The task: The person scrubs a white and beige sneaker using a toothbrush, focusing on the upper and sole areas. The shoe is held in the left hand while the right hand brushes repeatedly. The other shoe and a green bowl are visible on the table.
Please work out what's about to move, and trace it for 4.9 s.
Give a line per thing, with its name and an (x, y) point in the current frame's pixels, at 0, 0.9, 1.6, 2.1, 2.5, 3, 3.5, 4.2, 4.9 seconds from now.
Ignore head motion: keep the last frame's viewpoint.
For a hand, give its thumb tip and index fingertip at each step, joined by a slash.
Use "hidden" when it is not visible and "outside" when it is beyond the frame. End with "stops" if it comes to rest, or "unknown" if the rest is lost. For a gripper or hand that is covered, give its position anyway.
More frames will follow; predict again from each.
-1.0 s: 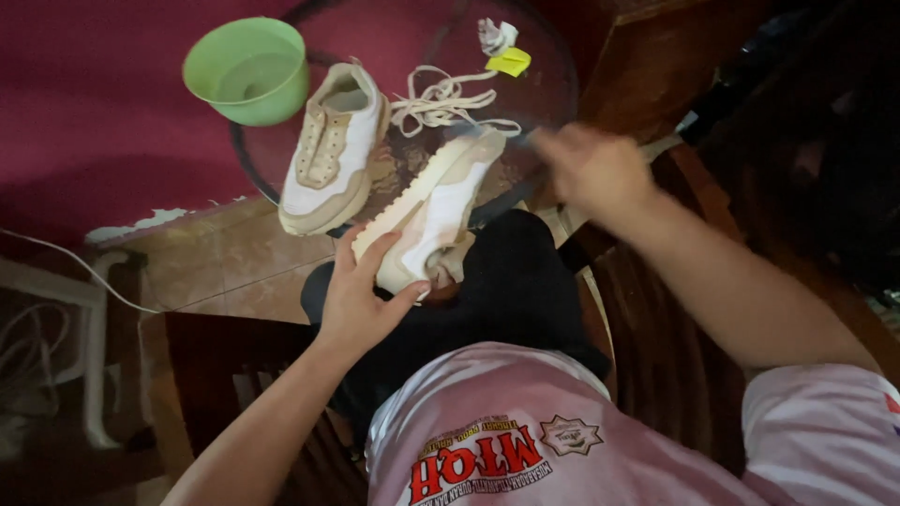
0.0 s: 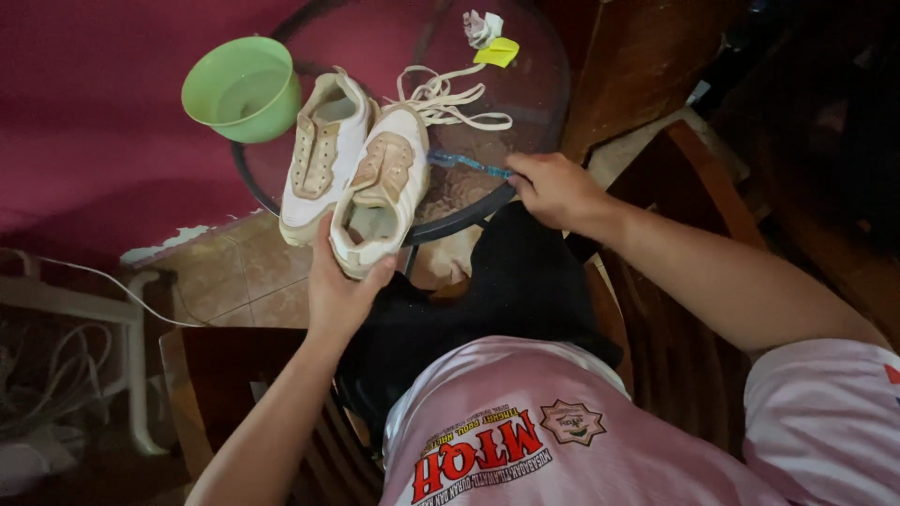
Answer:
white and beige sneaker: (382, 190) (386, 215) (382, 213) (390, 212) (408, 223) (406, 222) (410, 213) (410, 204) (421, 180)
blue toothbrush: (475, 164) (480, 137) (478, 128) (486, 128) (493, 121) (494, 119) (446, 198) (464, 172) (482, 139)
left hand: (395, 260)/(325, 212) (321, 226)/(343, 225) (308, 219)/(306, 201) (314, 240)/(314, 222) (378, 273)/(343, 233) (391, 278)/(349, 235) (402, 283)/(362, 237) (372, 263)/(368, 226) (386, 160)/(379, 157)
right hand: (512, 178)/(502, 167) (521, 161)/(514, 153) (518, 160)/(506, 144) (529, 155)/(512, 143) (531, 138)/(520, 131) (538, 141)/(528, 131) (500, 192)/(483, 183) (504, 170)/(499, 164) (526, 143)/(518, 135)

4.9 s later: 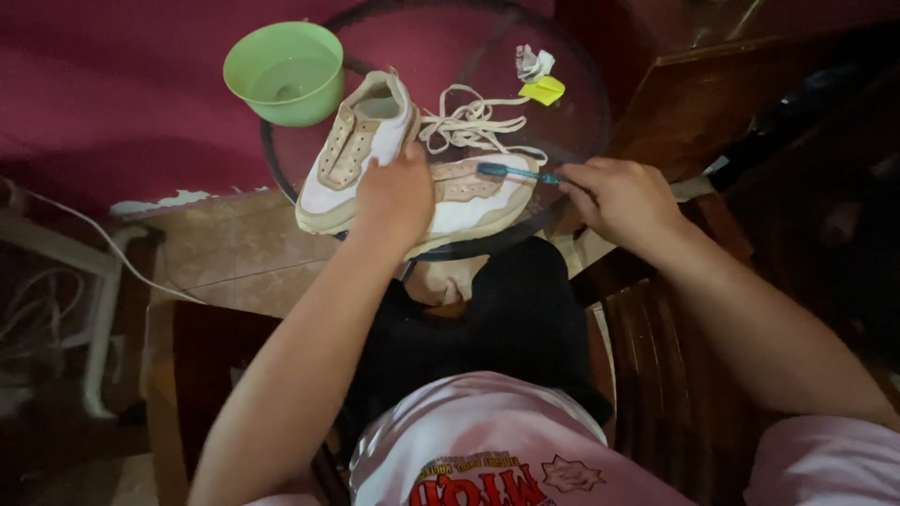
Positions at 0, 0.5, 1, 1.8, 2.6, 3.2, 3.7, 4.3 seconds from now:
white and beige sneaker: (453, 201) (458, 184) (460, 184) (470, 197) (466, 198) (461, 209) (466, 202) (471, 200)
blue toothbrush: (523, 174) (524, 166) (493, 162) (500, 145) (478, 187) (463, 204) (496, 134) (501, 136)
left hand: (423, 174)/(416, 170) (417, 146)/(430, 132) (426, 142)/(439, 130) (421, 154)/(448, 154) (412, 140)/(453, 142) (383, 143)/(444, 149) (453, 170)/(427, 138) (443, 169)/(436, 132)
right hand: (566, 188)/(559, 178) (559, 181)/(553, 166) (536, 162)/(519, 146) (562, 150)/(534, 134) (518, 153)/(512, 162) (539, 186)/(523, 137) (544, 153)/(535, 138) (549, 159)/(536, 140)

